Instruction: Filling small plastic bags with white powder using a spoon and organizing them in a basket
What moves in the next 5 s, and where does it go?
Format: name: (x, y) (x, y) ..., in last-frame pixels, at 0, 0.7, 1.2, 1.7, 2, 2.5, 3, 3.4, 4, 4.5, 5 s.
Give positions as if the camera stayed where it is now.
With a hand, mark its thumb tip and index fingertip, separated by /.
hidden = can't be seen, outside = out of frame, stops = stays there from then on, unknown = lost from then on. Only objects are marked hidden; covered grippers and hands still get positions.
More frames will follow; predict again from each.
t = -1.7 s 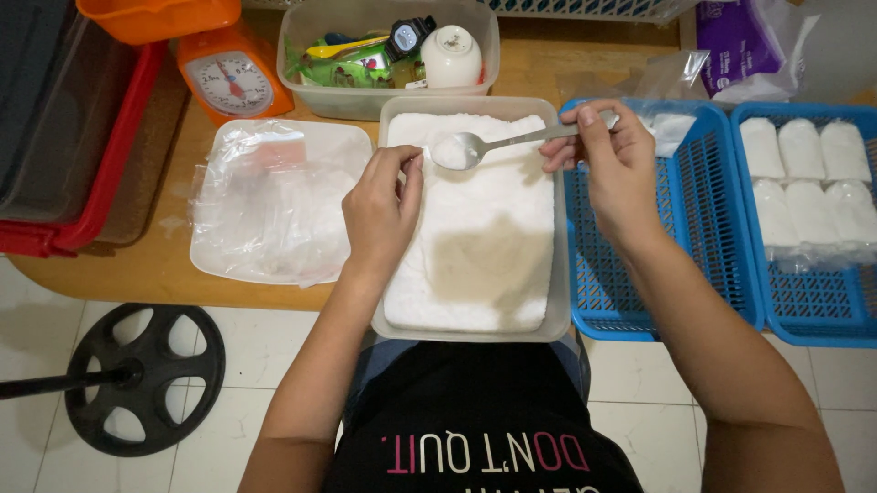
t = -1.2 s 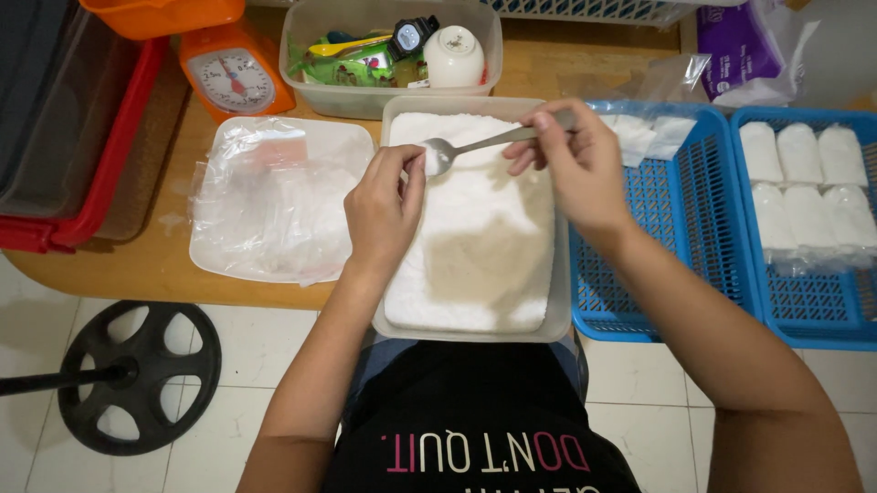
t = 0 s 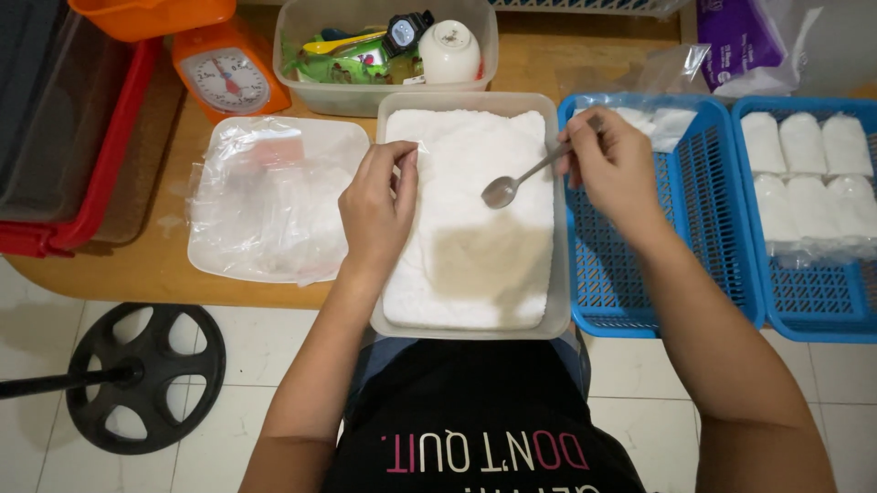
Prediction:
metal spoon: (534, 168) (523, 162) (523, 147) (512, 137) (485, 137) (459, 139) (529, 148) (506, 156) (520, 142) (514, 135) (497, 140)
small clear plastic bag: (421, 162) (422, 160) (423, 161) (422, 163) (421, 163) (402, 163) (418, 162) stops
left hand: (409, 155)/(413, 150) (409, 155)/(413, 150) (410, 155)/(415, 151) (412, 155)/(416, 151) (412, 156)/(416, 151) (387, 150)/(394, 145) (407, 154)/(411, 150) stops
right hand: (574, 120)/(561, 137) (564, 123)/(548, 135) (587, 110)/(567, 121) (586, 106)/(565, 116) (540, 109)/(523, 113) (504, 125)/(490, 123) (563, 118)/(554, 127) (537, 132)/(525, 140) (578, 108)/(560, 119) (589, 104)/(568, 112) (556, 111)/(539, 117)

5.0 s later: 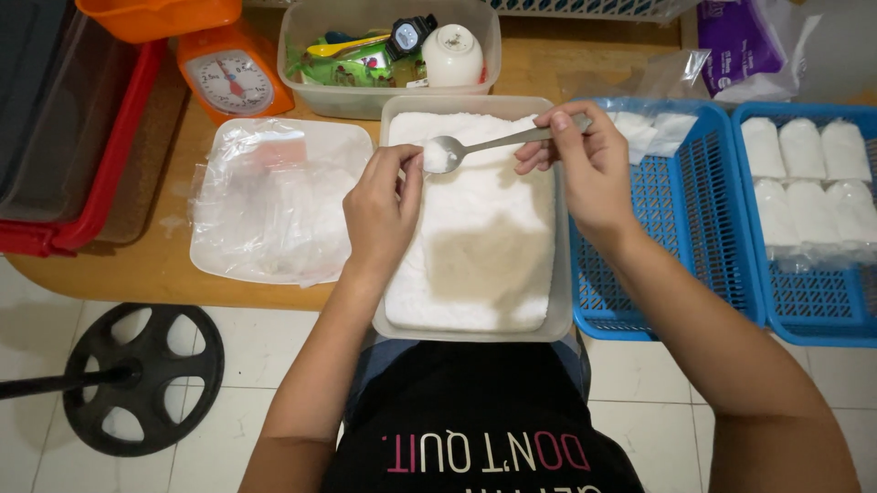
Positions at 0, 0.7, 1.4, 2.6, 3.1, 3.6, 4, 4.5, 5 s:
metal spoon: (500, 142) (490, 131) (518, 168) (520, 143) (512, 144) (495, 142) (426, 157) (525, 141) (506, 160)
small clear plastic bag: (426, 166) (408, 165) (426, 165) (424, 163) (426, 165) (425, 166) (404, 169) (415, 164) (418, 164)
left hand: (416, 158)/(419, 154) (395, 155)/(400, 150) (415, 155)/(418, 153) (412, 155)/(415, 153) (413, 157)/(416, 154) (414, 159)/(417, 155) (389, 152)/(394, 148) (402, 152)/(406, 150) (404, 153)/(409, 150)
right hand: (560, 114)/(543, 120) (543, 112)/(535, 111) (552, 135)/(539, 147) (583, 113)/(565, 121) (581, 115)/(563, 123) (548, 117)/(533, 119) (448, 155)/(442, 152) (566, 119)/(558, 125) (542, 137)/(528, 145)

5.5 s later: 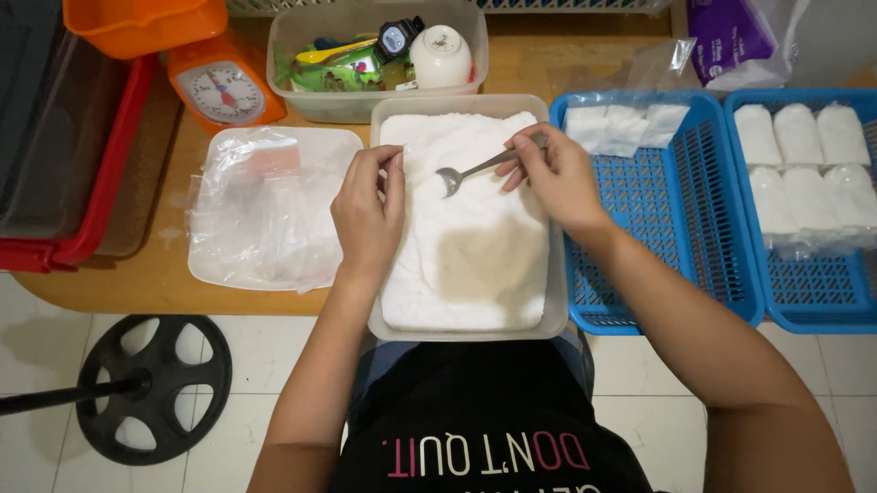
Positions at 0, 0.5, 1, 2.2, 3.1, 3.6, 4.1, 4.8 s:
metal spoon: (488, 163) (505, 141) (498, 139) (508, 137) (505, 159) (492, 164) (501, 155) (474, 152)
right hand: (517, 139)/(508, 144) (566, 107)/(550, 116) (566, 107)/(549, 116) (560, 104)/(548, 113) (542, 130)/(528, 140) (519, 143)/(508, 147) (556, 117)/(541, 128) (527, 127)/(514, 130)

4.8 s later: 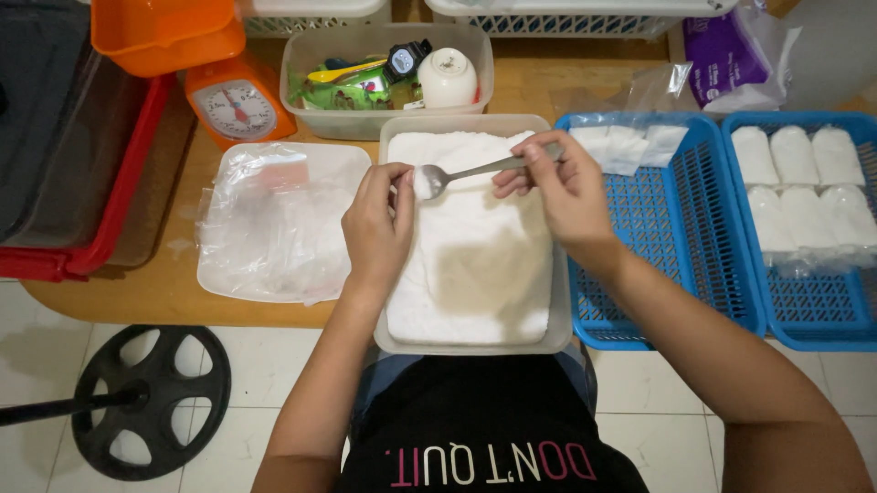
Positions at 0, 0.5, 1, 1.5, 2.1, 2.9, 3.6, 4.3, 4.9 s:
metal spoon: (482, 168) (467, 166) (434, 188) (525, 138) (535, 171) (544, 173) stops
small clear plastic bag: (418, 188) (412, 181) (412, 193) (392, 190) (350, 177) (449, 199) (441, 189) (478, 212) (479, 213)
left hand: (407, 175)/(409, 174) (397, 173)/(398, 161) (397, 179)/(401, 159) (366, 182)/(358, 157) (315, 146)/(292, 119) (414, 184)/(329, 149) (480, 224)/(480, 191) (489, 243)/(488, 236) (487, 239)/(486, 232)
right hand: (532, 145)/(519, 148) (499, 155)/(495, 154) (444, 195)/(443, 189) (539, 138)/(539, 132) (564, 192)/(560, 171) (434, 251)/(430, 217) (441, 257)/(446, 260) (506, 172)/(500, 158) (563, 133)/(568, 128)

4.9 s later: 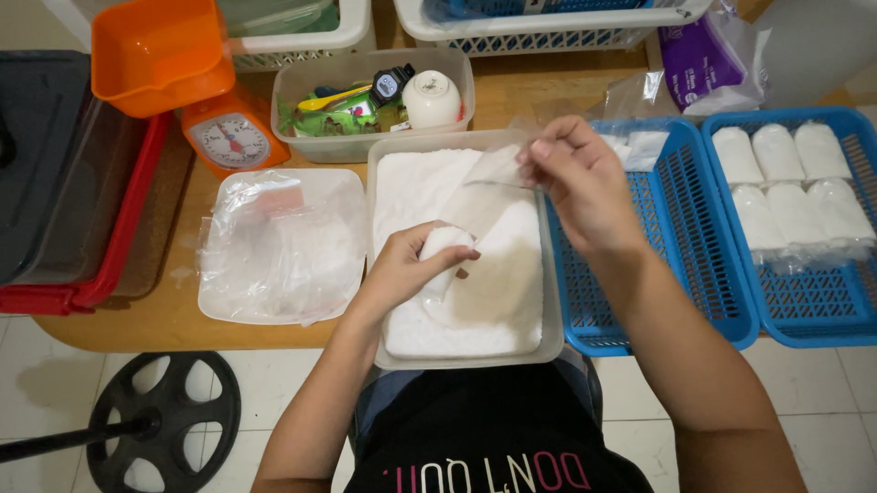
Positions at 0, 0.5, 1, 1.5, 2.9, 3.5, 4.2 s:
small clear plastic bag: (463, 226) (458, 231) (443, 234) (408, 236) (422, 212) stops
left hand: (472, 251)/(472, 244) (466, 248)/(467, 245) (442, 254)/(441, 251) (384, 256)/(374, 259) (384, 219)/(372, 205) (380, 213)/(365, 198) (377, 217)/(349, 206)
right hand: (538, 145)/(543, 140) (523, 188)/(494, 179) (554, 139)/(512, 136) (460, 235)/(453, 202) (486, 214)/(488, 211) stops

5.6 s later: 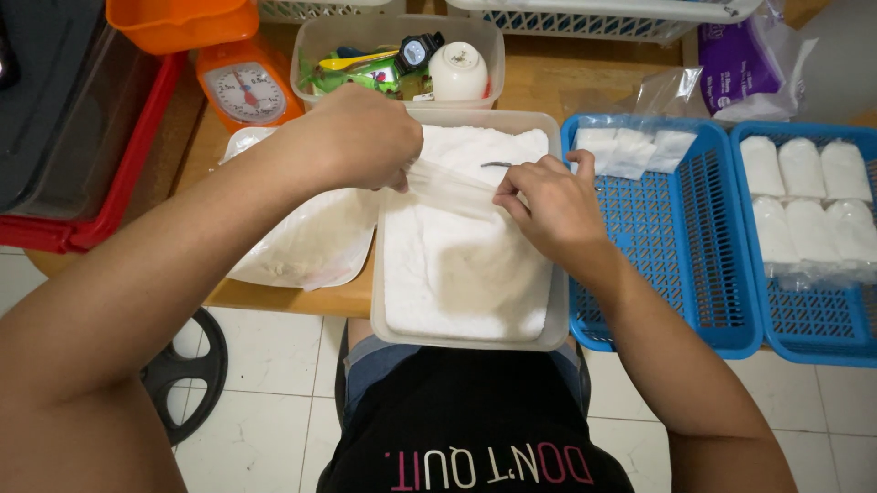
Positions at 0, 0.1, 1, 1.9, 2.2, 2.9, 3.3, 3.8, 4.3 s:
small clear plastic bag: (441, 186) (441, 186) (442, 188) (441, 188) (440, 188) (453, 180) (491, 172) (483, 168) (479, 174)
left hand: (398, 186)/(377, 167) (398, 187)/(373, 168) (399, 191)/(377, 167) (396, 191)/(372, 167) (391, 193)/(359, 182) (459, 164)/(468, 151) (509, 201)/(510, 147) (508, 203)/(508, 199) (497, 183)/(514, 171)
right hand: (500, 201)/(509, 202) (500, 202)/(509, 203) (498, 201)/(507, 202) (498, 202)/(505, 202) (501, 200)/(503, 201) (455, 245)/(458, 191) (475, 224)/(477, 236) (472, 218)/(476, 240) (477, 207)/(475, 238)

